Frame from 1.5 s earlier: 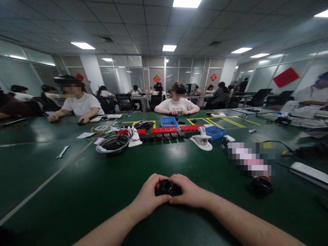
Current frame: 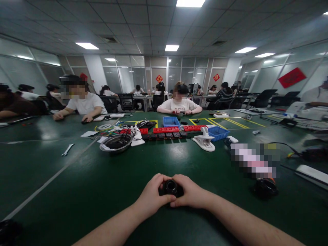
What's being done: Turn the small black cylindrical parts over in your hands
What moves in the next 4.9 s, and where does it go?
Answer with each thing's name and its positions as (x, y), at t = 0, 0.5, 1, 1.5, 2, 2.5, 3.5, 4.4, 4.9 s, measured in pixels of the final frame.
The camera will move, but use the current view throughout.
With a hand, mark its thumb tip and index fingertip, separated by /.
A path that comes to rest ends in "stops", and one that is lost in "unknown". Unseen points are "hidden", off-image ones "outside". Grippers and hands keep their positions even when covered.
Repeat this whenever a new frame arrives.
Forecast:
left hand: (175, 198)/(173, 184) (175, 201)/(174, 185) (176, 201)/(173, 185) (174, 200)/(172, 184) (174, 200)/(173, 184) (175, 201)/(173, 185) (174, 198)/(173, 184) (173, 192)/(168, 180) (175, 198)/(173, 182)
right hand: (171, 208)/(171, 188) (175, 203)/(171, 191) (176, 203)/(173, 191) (172, 211)/(170, 188) (175, 205)/(170, 190) (174, 205)/(172, 190) (174, 203)/(172, 190) (169, 196)/(174, 185) (173, 203)/(172, 191)

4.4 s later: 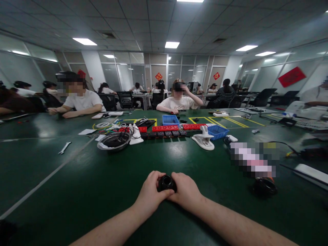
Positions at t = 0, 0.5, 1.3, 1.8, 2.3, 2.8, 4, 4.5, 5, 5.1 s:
left hand: (171, 191)/(167, 180) (174, 198)/(172, 182) (172, 197)/(172, 181) (172, 191)/(168, 181) (171, 197)/(172, 179) (171, 197)/(173, 181) (170, 196)/(172, 180) (170, 196)/(171, 181) (172, 201)/(172, 184) (172, 199)/(171, 183)
right hand: (168, 195)/(172, 185) (172, 202)/(170, 190) (171, 202)/(171, 190) (168, 195)/(173, 185) (173, 203)/(168, 188) (173, 202)/(169, 189) (173, 202)/(169, 189) (173, 201)/(168, 189) (171, 206)/(171, 190) (169, 204)/(172, 188)

